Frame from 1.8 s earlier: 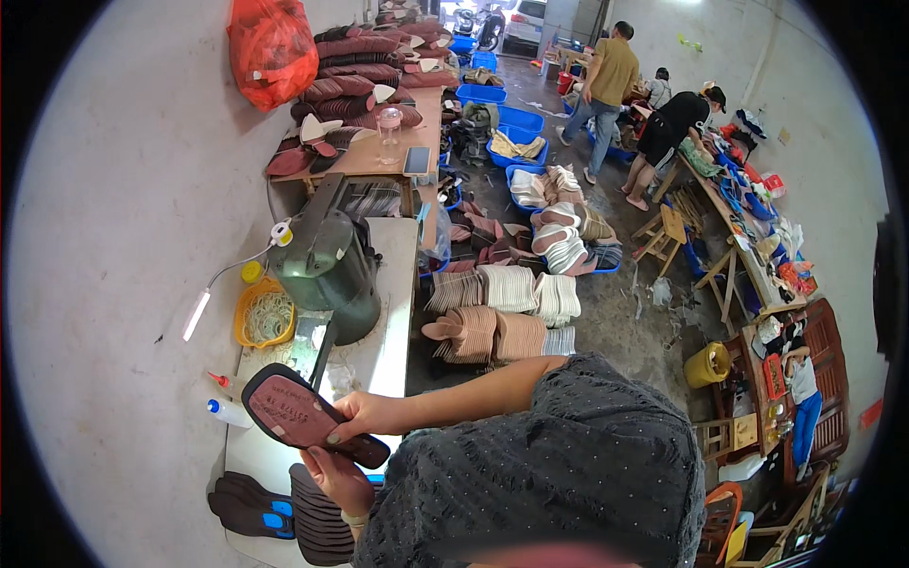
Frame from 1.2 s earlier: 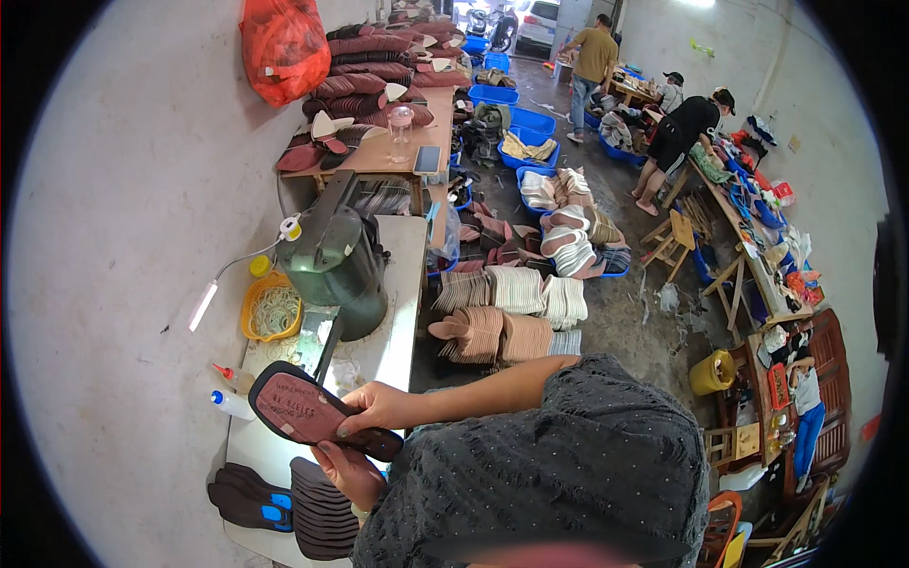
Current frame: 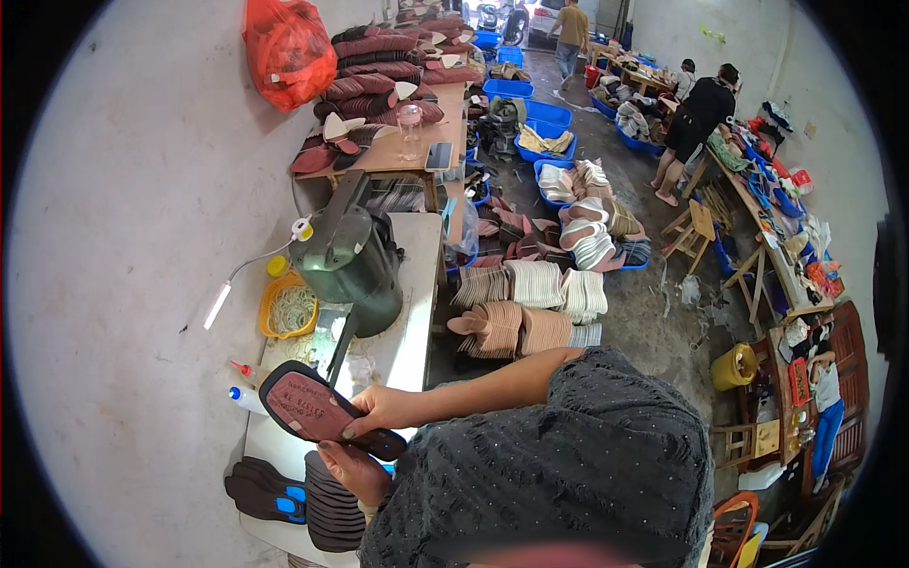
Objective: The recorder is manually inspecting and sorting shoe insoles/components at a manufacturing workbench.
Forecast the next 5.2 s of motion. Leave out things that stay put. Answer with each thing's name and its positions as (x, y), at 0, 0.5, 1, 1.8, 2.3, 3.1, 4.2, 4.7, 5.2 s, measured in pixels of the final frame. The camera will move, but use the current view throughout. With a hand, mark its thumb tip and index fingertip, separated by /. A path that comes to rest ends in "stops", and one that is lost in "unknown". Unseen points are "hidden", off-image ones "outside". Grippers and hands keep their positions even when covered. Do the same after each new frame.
dark brown insole with reddish underside and blue heel pad: (327, 413) (328, 415) (347, 403) (373, 400) (381, 402) (330, 405) (326, 403) (322, 401) (310, 405)
left hand: (319, 446)/(325, 423) (321, 447)/(322, 423) (331, 429)/(347, 429) (349, 416)/(367, 411) (347, 410)/(363, 415) (307, 403)/(312, 400) (327, 395)/(309, 378) (321, 393)/(310, 377) (309, 395)/(306, 384)
right hand: (349, 437)/(342, 434) (344, 430)/(340, 431) (338, 356)/(332, 380) (356, 358)/(348, 365) (361, 361)/(351, 368) (352, 387)/(364, 400) (356, 403)/(363, 416) (347, 396)/(353, 409) (327, 395)/(336, 408)

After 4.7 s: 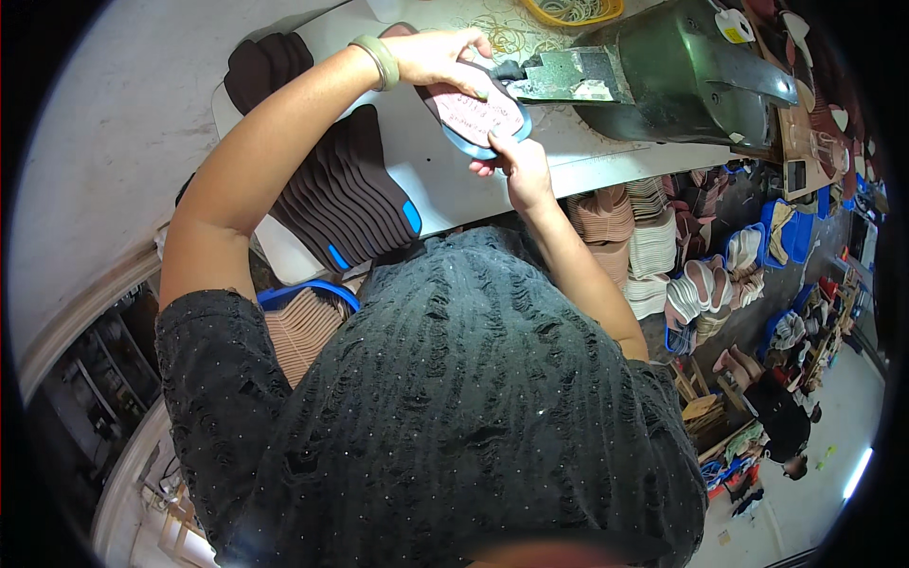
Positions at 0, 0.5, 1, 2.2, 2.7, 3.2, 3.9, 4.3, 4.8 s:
dark brown insole with reddish underside and blue heel pad: (462, 97) (443, 82) (430, 107) (468, 135) (462, 144) (471, 162) (473, 173) (339, 110) (281, 87)
left hand: (475, 91)/(487, 59) (459, 75)/(472, 58) (452, 93)/(455, 78) (467, 86)/(439, 69) (450, 86)/(432, 75) (442, 115)/(419, 83) (466, 175)/(435, 117) (384, 142)/(341, 110) (272, 101)/(252, 96)
right hand: (492, 133)/(475, 145) (477, 104)/(462, 120) (490, 98)/(482, 113) (475, 146)/(469, 147) (489, 140)/(480, 142) (491, 132)/(478, 133) (488, 126)/(488, 131) (434, 146)/(426, 145) (399, 199)/(408, 162)

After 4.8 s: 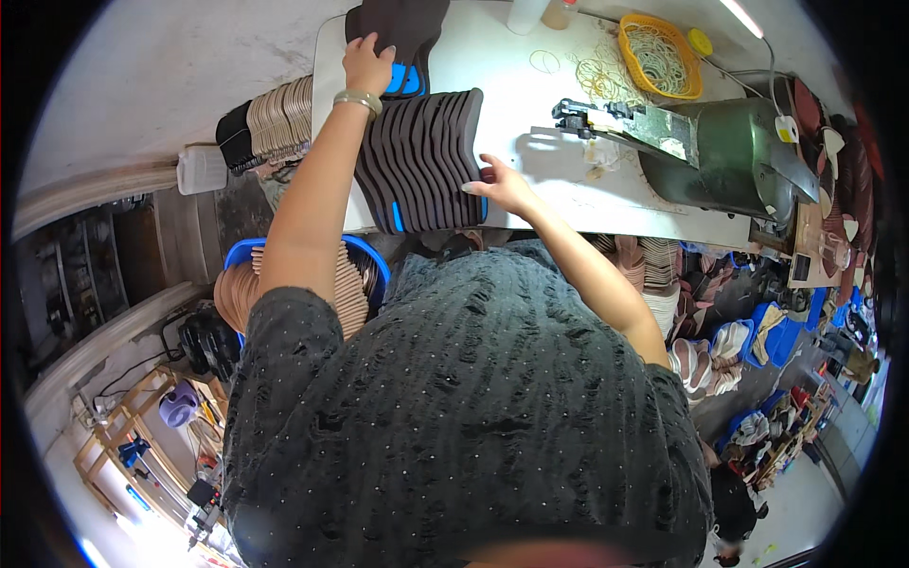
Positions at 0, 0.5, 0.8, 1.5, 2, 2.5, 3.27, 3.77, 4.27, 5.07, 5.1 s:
dark brown insole with reddish underside and blue heel pad: (406, 40) (441, 40) stops
dark brown insole with reddish underside and blue heel pad: (476, 153) (453, 112) (510, 92) (585, 130) (620, 145) (586, 148) (638, 208) (612, 180) (593, 152) (563, 120) (563, 121)
left hand: (389, 49)/(370, 36) (480, 132)/(480, 116) (533, 142)/(539, 121) (541, 86)/(592, 115) (616, 139)/(621, 165) (613, 239)/(641, 188) (617, 242)/(627, 228) (609, 190)/(623, 149) (605, 126)/(617, 127) (580, 121)/(598, 97) (580, 121)/(598, 98)
right hand: (470, 186)/(484, 158) (465, 186)/(474, 137) (514, 184)/(534, 132) (562, 216)/(550, 207) (572, 224)/(567, 207) (548, 242)/(537, 223) (784, 302)/(749, 185) (661, 194)/(656, 185) (675, 175)/(662, 159) (585, 160)/(569, 165) (585, 160)/(569, 164)

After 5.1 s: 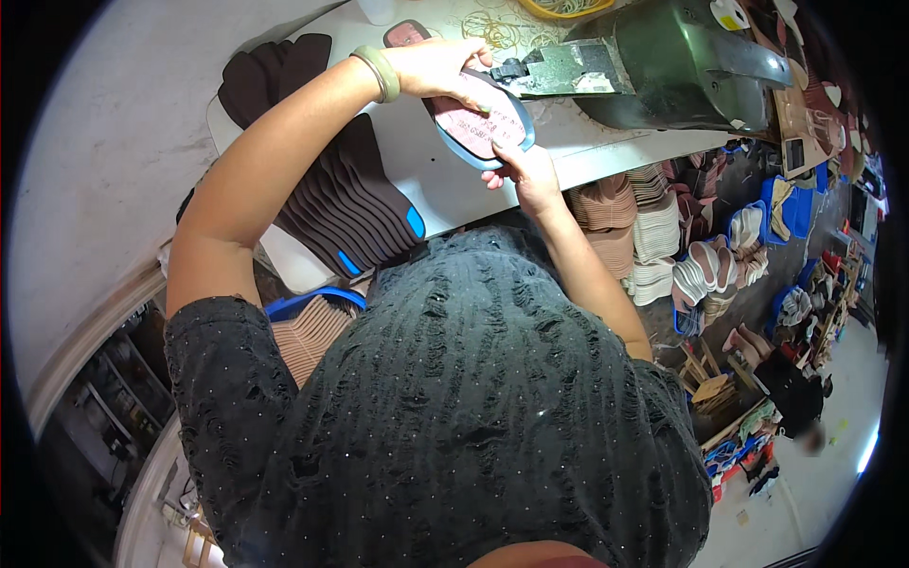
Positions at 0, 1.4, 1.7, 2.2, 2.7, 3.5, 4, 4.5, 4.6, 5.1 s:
dark brown insole with reddish underside and blue heel pad: (464, 99) (437, 113) (439, 126) (451, 141) (477, 134) (503, 169) (554, 231) (550, 253) (555, 285) (500, 298)
left hand: (475, 101)/(487, 61) (453, 95)/(453, 77) (462, 102)/(462, 81) (462, 98)/(442, 71) (478, 88)/(442, 72) (459, 125)/(454, 98) (519, 165)/(523, 158) (499, 150)/(512, 134) (506, 161)/(517, 133) (485, 180)/(494, 152)
right hand: (497, 142)/(485, 151) (491, 96)/(484, 109) (485, 109)/(481, 119) (486, 102)/(485, 115) (491, 136)/(481, 133) (499, 133)/(500, 125) (530, 158)/(540, 151) (576, 152)/(551, 145) (594, 156)/(541, 155) (534, 163)/(504, 160)

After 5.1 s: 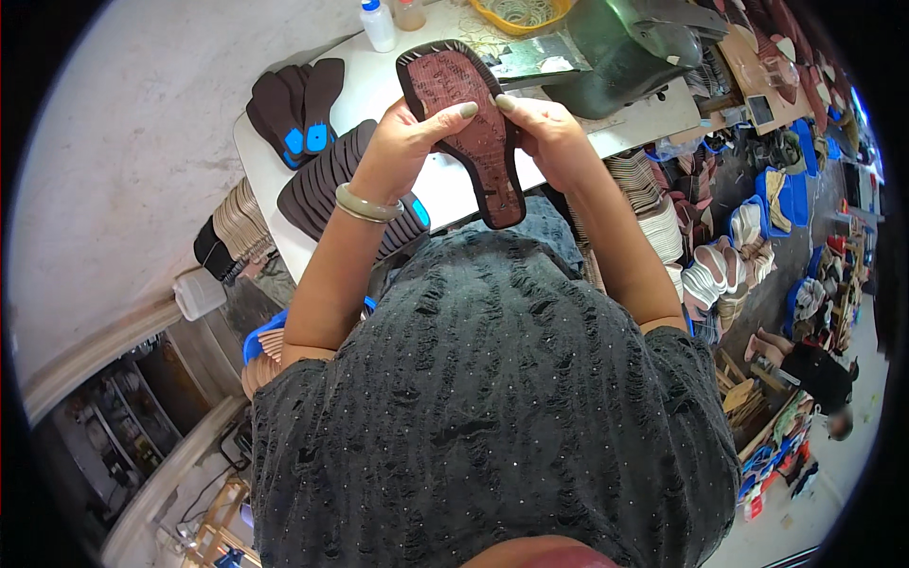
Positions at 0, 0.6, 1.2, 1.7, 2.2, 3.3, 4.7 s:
dark brown insole with reddish underside and blue heel pad: (470, 128) (480, 116) (287, 95) (292, 104) (290, 91) stops
dark brown insole with reddish underside and blue heel pad: hidden hidden (384, 171) (383, 169) (419, 115) (455, 107) (454, 95)
left hand: (463, 107)/(470, 95) (464, 109)/(477, 106) (305, 118)/(283, 106) (307, 133)/(282, 117) (417, 131)/(412, 96) (412, 93)/(455, 104) (468, 92)/(473, 62)
right hand: (503, 101)/(482, 111) (511, 89)/(494, 87) (408, 176)/(409, 172) (388, 212)/(388, 177) (406, 173)/(403, 130) (446, 167)/(439, 157) (480, 134)/(470, 142)

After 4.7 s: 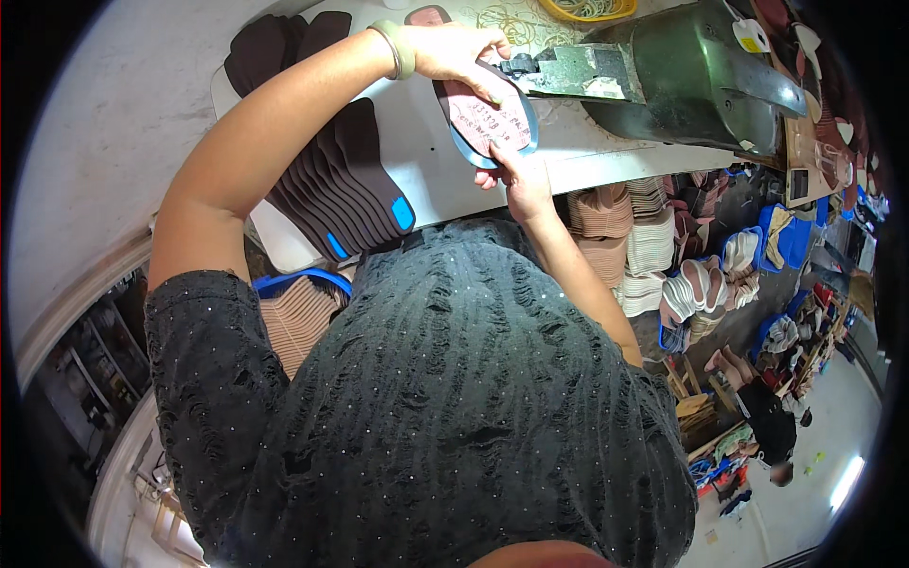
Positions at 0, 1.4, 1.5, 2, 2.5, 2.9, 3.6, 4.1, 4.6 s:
dark brown insole with reddish underside and blue heel pad: (473, 92) (432, 90) (434, 96) (437, 111) (466, 132) (477, 116) (480, 126) (484, 115) (513, 115)
left hand: (490, 92)/(504, 51) (460, 77)/(469, 68) (460, 81)/(470, 71) (460, 80)/(461, 56) (477, 91)/(469, 68) (476, 75)/(455, 59) (473, 89)/(456, 71) (456, 77)/(437, 49) (489, 149)/(525, 132)
right hand: (493, 145)/(479, 150) (494, 90)/(483, 106) (499, 89)/(488, 104) (487, 96)/(480, 108) (495, 117)/(487, 127) (485, 126)/(482, 130) (527, 94)/(493, 86) (520, 89)/(508, 85) (546, 90)/(519, 99)

